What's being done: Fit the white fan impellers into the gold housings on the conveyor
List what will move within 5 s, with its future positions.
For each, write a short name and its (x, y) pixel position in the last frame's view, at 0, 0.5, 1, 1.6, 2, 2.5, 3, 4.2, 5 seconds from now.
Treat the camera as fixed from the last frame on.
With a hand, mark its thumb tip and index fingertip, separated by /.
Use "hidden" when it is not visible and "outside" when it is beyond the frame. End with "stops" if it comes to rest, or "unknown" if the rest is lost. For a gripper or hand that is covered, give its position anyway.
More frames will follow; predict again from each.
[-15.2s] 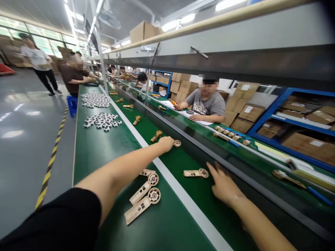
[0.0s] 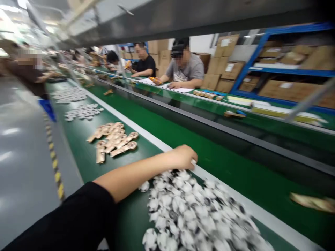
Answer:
white fan impeller: (193, 163) (253, 210) (257, 212) (253, 213) (244, 183) (246, 187) (247, 191) (243, 197) hidden
gold fan housing: (313, 203) (313, 203) (313, 203) (313, 203) (313, 203) hidden hidden (251, 216) (232, 167)
left hand: (202, 166)/(202, 162) (277, 237)/(270, 206) (278, 235)/(268, 206) (267, 235)/(261, 203) (258, 196)/(249, 175) unknown

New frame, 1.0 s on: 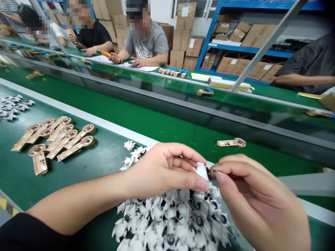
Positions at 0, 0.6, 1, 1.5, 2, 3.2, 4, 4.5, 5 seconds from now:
white fan impeller: (203, 172) (201, 174) (193, 151) (193, 154) (194, 157) (194, 163) hidden hidden hidden
gold fan housing: (232, 143) (232, 143) (232, 143) hidden hidden (200, 176) (195, 137) stops
white fan impeller: hidden hidden hidden hidden hidden hidden hidden (167, 142) (198, 194)
left hand: (210, 190)/(207, 166) (204, 192)/(203, 165) (196, 161)/(191, 143) unknown
right hand: (217, 176)/(215, 180) (212, 178)/(208, 181) (218, 147)/(219, 126) unknown

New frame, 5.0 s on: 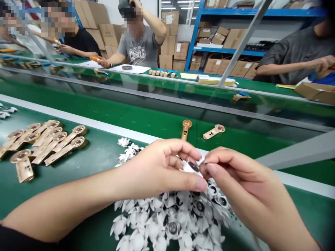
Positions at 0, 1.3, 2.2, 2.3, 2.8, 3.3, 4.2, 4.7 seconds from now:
white fan impeller: (192, 168) (179, 138) (182, 154) (181, 153) (179, 157) (205, 129) hidden hidden
gold fan housing: (214, 132) (202, 131) (192, 155) (188, 155) (180, 159) (211, 136) (139, 127) (139, 127)
left hand: (209, 193)/(200, 163) (186, 134)/(183, 131) (194, 174)/(193, 129) (190, 170)/(193, 128) (187, 171)/(190, 124) (141, 133)/(149, 120) unknown
right hand: (207, 166)/(203, 173) (203, 135)/(203, 123) (206, 168)/(205, 139) (204, 168)/(203, 139) (201, 171)/(193, 155) (210, 134)/(211, 125) (257, 237)/(244, 230) (219, 217)/(222, 234)

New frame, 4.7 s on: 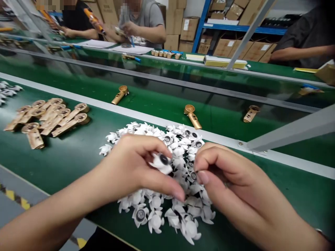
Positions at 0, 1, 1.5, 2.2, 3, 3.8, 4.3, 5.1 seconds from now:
white fan impeller: (162, 163) (154, 145) (157, 144) (159, 158) hidden hidden hidden hidden
gold fan housing: (251, 114) (211, 110) (202, 109) (179, 153) (173, 157) (221, 122) stops
white fan impeller: hidden hidden hidden hidden hidden (172, 126) (166, 117) (215, 181)
left hand: (180, 192)/(164, 163) (173, 160)/(151, 143) (169, 154)/(169, 145) (170, 184)/(146, 165) (168, 177)/(157, 175) (173, 130)/(175, 127) (170, 122)/(163, 117) (221, 209)/(215, 174)
right hand: (207, 172)/(207, 182) (210, 106)/(227, 97) (198, 117)/(198, 117) (179, 165)/(172, 159) (179, 174)/(174, 170) (243, 155)/(238, 154) (238, 190)/(228, 191) (225, 175)/(226, 185)

